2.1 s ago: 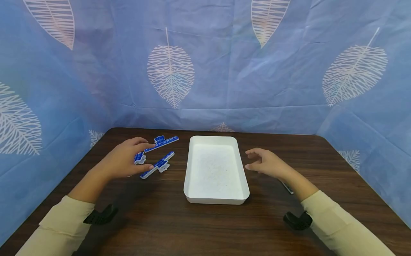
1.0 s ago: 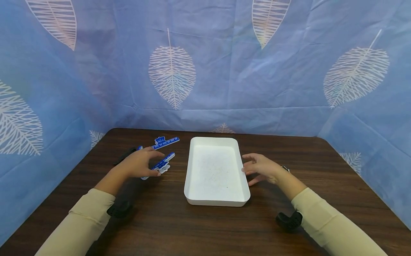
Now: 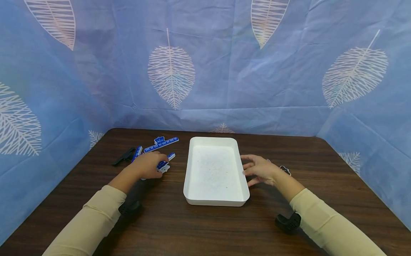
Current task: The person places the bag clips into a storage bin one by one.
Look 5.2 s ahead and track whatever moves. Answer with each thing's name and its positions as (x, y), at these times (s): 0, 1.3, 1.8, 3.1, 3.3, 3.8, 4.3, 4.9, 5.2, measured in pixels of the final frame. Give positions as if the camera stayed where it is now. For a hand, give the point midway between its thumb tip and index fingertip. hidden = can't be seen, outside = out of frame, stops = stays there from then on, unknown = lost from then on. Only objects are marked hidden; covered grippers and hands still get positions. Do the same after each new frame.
blue bag clip: (161, 164) (174, 153) (184, 151) (206, 153) stops
left hand: (170, 169) (183, 156) (194, 154) (216, 158) stops

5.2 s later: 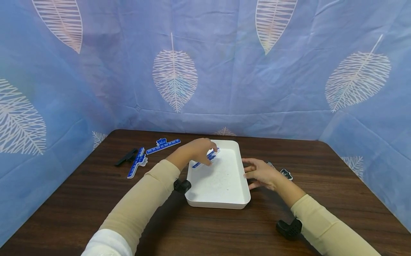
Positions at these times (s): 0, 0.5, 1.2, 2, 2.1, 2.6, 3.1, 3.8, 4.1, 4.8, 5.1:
left hand: (220, 159) (214, 158) (199, 158) (178, 160) (176, 159) (166, 158) (159, 158) (151, 160) stops

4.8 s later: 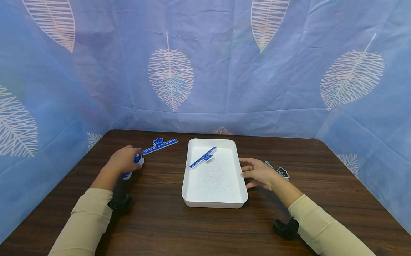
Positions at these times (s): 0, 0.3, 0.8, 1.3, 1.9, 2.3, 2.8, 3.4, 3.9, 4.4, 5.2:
blue bag clip: (136, 162) (135, 162) (135, 162) (133, 164) (133, 161) (138, 158) (143, 157) (153, 157) (160, 157) (171, 156) (183, 155)
left hand: (146, 161) (148, 159) (148, 161) (147, 164) (147, 163) (152, 161) (158, 160) (166, 160) (174, 160) (183, 161) (195, 160)

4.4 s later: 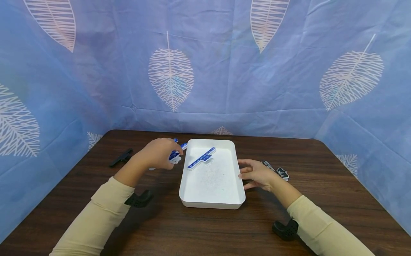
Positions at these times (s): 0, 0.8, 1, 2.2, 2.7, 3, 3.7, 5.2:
blue bag clip: (171, 156) (183, 154) (188, 155) (202, 157) (209, 163) (210, 166) stops
left hand: (183, 161) (195, 160) (200, 161) (215, 163) (221, 169) (221, 171) (223, 170) (217, 159)

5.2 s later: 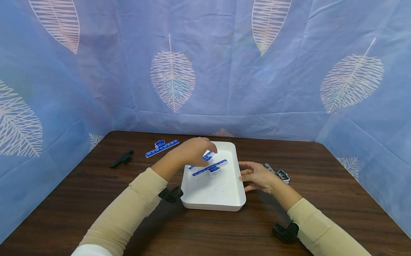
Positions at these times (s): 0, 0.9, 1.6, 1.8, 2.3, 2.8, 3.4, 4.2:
left hand: (218, 161) (195, 153) (179, 152) (176, 150) (170, 148) (168, 145) stops

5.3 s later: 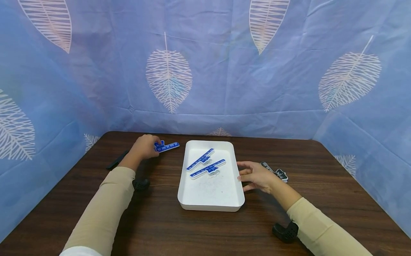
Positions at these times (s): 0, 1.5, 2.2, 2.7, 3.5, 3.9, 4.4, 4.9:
blue bag clip: (161, 148) (171, 147) (185, 147) (198, 149) (205, 149) (207, 153) stops
left hand: (164, 149) (171, 148) (185, 149) (198, 151) (207, 152) (208, 156) stops

